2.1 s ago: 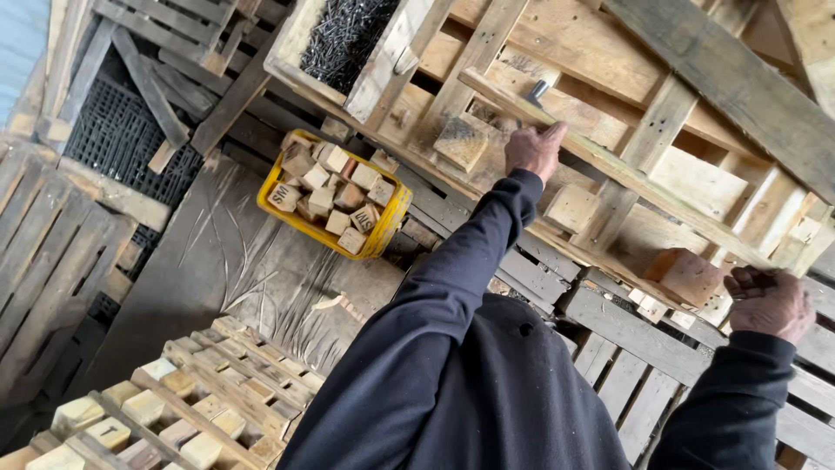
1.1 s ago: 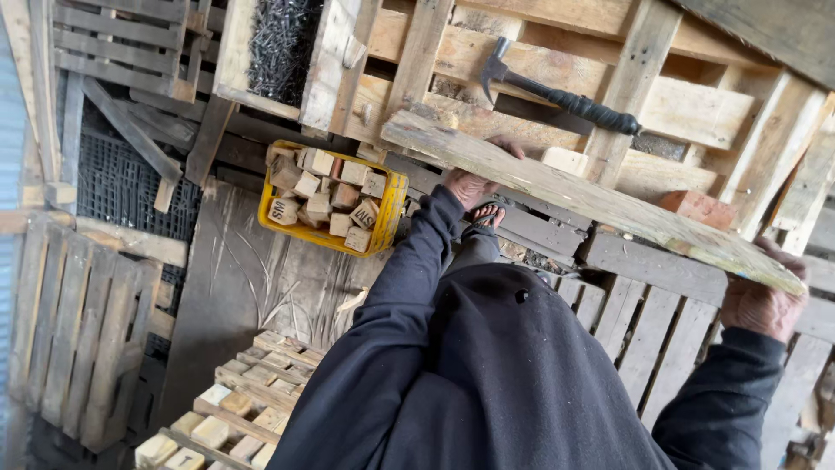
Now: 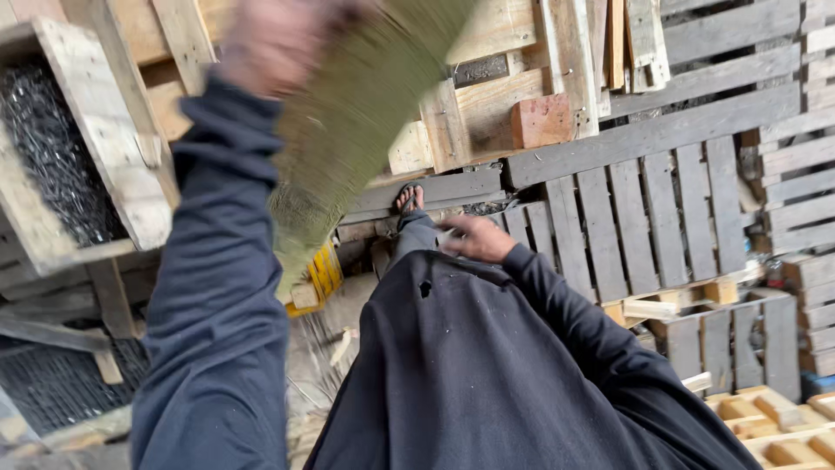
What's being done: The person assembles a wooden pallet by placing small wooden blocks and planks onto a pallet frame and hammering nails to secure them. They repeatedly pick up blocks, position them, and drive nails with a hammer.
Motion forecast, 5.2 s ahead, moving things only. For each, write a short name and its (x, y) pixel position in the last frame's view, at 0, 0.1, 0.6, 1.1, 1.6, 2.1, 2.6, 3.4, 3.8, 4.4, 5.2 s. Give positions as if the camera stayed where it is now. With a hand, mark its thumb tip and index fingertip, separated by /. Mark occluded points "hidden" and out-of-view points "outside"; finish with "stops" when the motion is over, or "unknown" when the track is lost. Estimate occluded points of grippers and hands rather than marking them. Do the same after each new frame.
green-stained wooden plank: (359, 111) (406, 136) (429, 143) (417, 137) (422, 149) (406, 156) stops
claw hammer with black handle: (357, 95) (357, 95) (357, 95) (357, 95) (357, 95) (357, 95) (357, 95) (357, 95) (357, 95) (355, 89) (607, 199)
small bunch of nails: hidden hidden hidden hidden hidden hidden hidden hidden (433, 139) (359, 147) (460, 169)
left hand: (386, 11)/(408, 5) (445, 72)/(460, 57) (466, 126)/(454, 87) (371, 186)/(339, 110) (344, 209)/(308, 137) (513, 186)/(498, 95) (509, 168)/(502, 100) (515, 172)/(504, 103) (429, 111)/(436, 118) (353, 125)/(364, 118) (453, 154)/(454, 155)
right hand: (450, 247)/(443, 230) (482, 215)/(477, 201) (542, 240)/(542, 230) (544, 146)/(557, 139) (555, 143)/(564, 136) (540, 158)/(540, 103) (504, 165)/(516, 108) (520, 157)/(526, 114) (587, 129)/(597, 83) (398, 108)/(404, 81) (572, 235)/(573, 246)

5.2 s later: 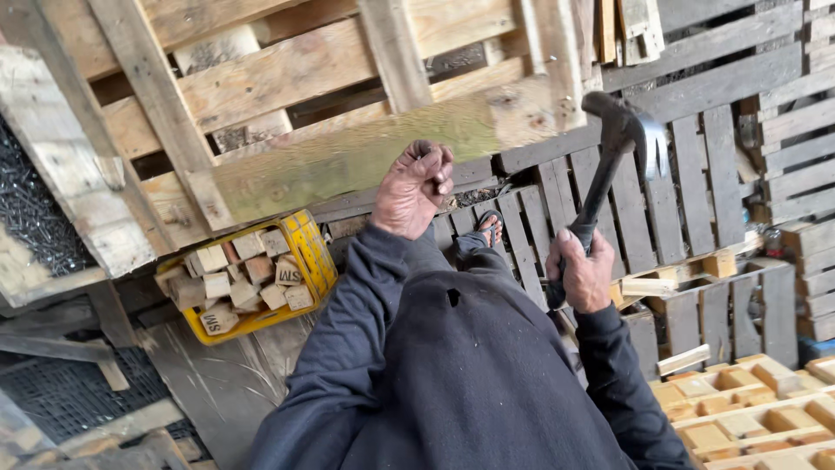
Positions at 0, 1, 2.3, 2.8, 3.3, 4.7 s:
green-stained wooden plank: (378, 157) (378, 157) (390, 165) (402, 147) (384, 161) (426, 161)
claw hammer with black handle: (596, 193) (551, 230) (564, 106) (563, 126) (574, 107) (541, 92)
small bunch of nails: (437, 170) hidden (176, 249) (192, 234) (189, 251) (441, 103)
left hand: (428, 155)/(430, 155) (497, 109)/(488, 110) (192, 232)/(185, 237) (207, 209)/(200, 210) (206, 230)/(198, 234) (461, 95)/(447, 94)
right hand: (562, 231)/(563, 242) (534, 258)/(529, 270) (530, 148)/(547, 139) (534, 135)/(550, 126) (538, 148)/(555, 138) (537, 137)/(557, 127)

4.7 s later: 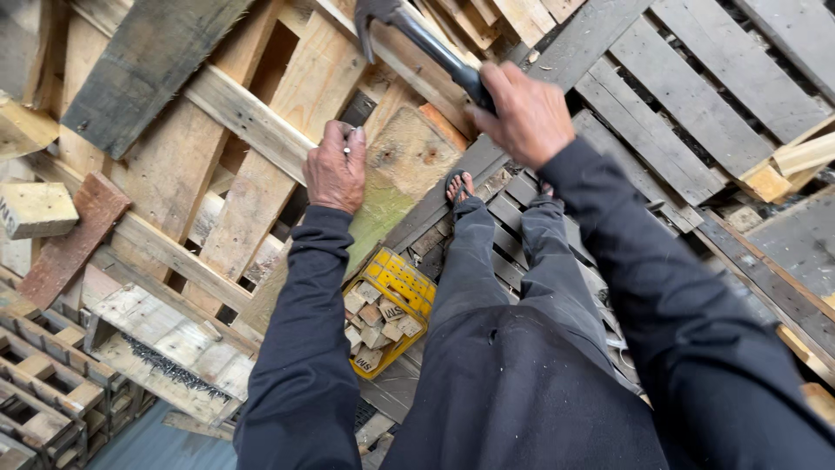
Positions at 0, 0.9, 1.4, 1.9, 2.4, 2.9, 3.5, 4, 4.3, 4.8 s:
green-stained wooden plank: (355, 222) (366, 215) (369, 216) (369, 216) (370, 218) (397, 219) (396, 219) (334, 231) stops
claw hammer with black handle: (444, 59) (420, 80) (420, 80) (420, 80) (420, 80) (420, 80) (420, 80) (414, 73) (421, 57) (538, 87)
small bunch of nails: (347, 149) (352, 150) (345, 152) (347, 153) (337, 161) (463, 143) (462, 139) (370, 188) hidden hidden
left hand: (359, 128)/(350, 133) (364, 135)/(360, 138) (360, 136)/(357, 141) (360, 135)/(355, 143) (356, 136)/(357, 139) (466, 148)/(454, 132) (465, 137)/(455, 124) (360, 157)/(366, 147) (459, 180)/(384, 129) (466, 176)/(364, 109)
right hand: (471, 110)/(489, 81) (468, 186)/(448, 126) (459, 179)/(447, 141) (460, 180)/(449, 145) (464, 180)/(460, 138) (424, 202)/(460, 144) (444, 195)/(455, 147) (434, 90)/(425, 60) (432, 60)/(434, 45) (544, 131)/(554, 111)

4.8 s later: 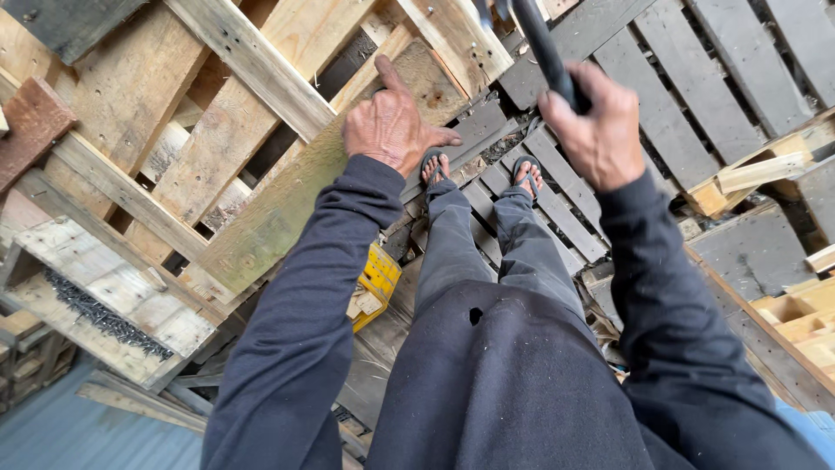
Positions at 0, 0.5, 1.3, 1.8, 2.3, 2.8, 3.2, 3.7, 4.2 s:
green-stained wooden plank: (320, 176) (317, 171) (316, 188) (316, 188) (314, 185) (316, 185) (315, 183) (310, 184) (305, 186)
claw hammer with black handle: (545, 55) (572, 183) (553, 197) (514, 165) (522, 162) (530, 157) (521, 153) (658, 101) outside
small bunch of nails: hidden hidden (388, 137) (403, 123) (427, 84) (438, 88) (443, 84) (379, 57) (372, 40)
left hand: (460, 140)/(367, 55) (436, 121)/(365, 66) (375, 115)/(395, 96) (396, 103)/(405, 103) (446, 84)/(441, 80) (451, 93)/(448, 80) (450, 89)/(450, 84) (382, 58)/(392, 47) (376, 47)/(381, 28)
right hand: (546, 97)/(555, 82) (573, 221)/(575, 208) (543, 251)/(552, 245) (501, 228)/(514, 228) (510, 224)/(520, 221) (525, 220)/(536, 221) (525, 227)/(544, 226) (569, 233)/(562, 231) (649, 184)/(633, 174)

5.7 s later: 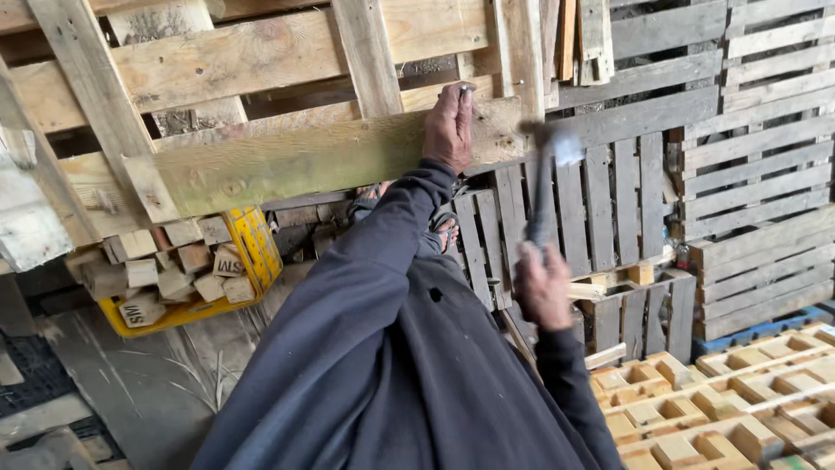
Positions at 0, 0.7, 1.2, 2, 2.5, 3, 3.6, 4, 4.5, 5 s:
claw hammer with black handle: (540, 209) (538, 216) (538, 219) (593, 203) (739, 187) (758, 148) outside (657, 166) (537, 191) (512, 126)
small bunch of nails: (465, 89) (461, 83) (471, 96) (488, 108) (412, 70) (411, 70) (413, 68) hidden hidden hidden
left hand: (466, 95)/(471, 87) (464, 93)/(467, 76) (491, 96)/(487, 97) (489, 111)/(500, 96) (435, 80)/(436, 60) (433, 74)/(432, 50) (436, 82)/(436, 57) (443, 81)/(440, 69) (446, 87)/(444, 63) (448, 65)/(454, 52)
right hand: (530, 249)/(527, 257) (511, 248)/(513, 252) (512, 255)/(510, 259) (556, 252)/(549, 253) (628, 268)/(605, 263) (628, 250)/(605, 254) (805, 302)/(795, 260) (601, 254)/(598, 242) (517, 238)/(515, 246) (504, 178)/(508, 189)

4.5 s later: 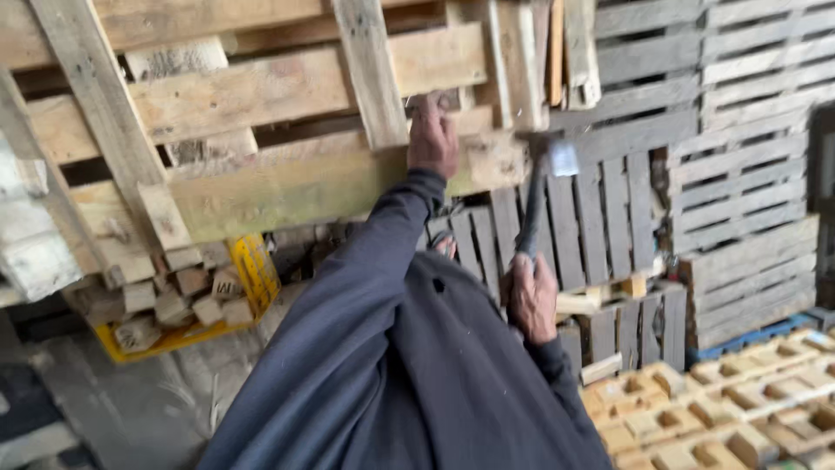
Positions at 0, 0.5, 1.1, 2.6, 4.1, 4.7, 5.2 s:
green-stained wooden plank: (333, 185) (332, 185) (343, 170) (343, 170) (362, 176) (376, 182) (371, 183)
claw hammer with black handle: (532, 215) (512, 156) (452, 76) (507, 158) stops
left hand: (444, 118)/(442, 97) (447, 100)/(453, 89) (276, 191)/(258, 181) (221, 234)/(139, 194) (356, 220)/(332, 142) (350, 220)/(334, 155) (352, 220)/(335, 154)
right hand: (514, 259)/(512, 267) (501, 204)/(505, 213) (476, 121)/(485, 92) (347, 255)/(359, 216) (373, 202)/(379, 185) (360, 212)/(366, 172) (359, 204)/(371, 158)

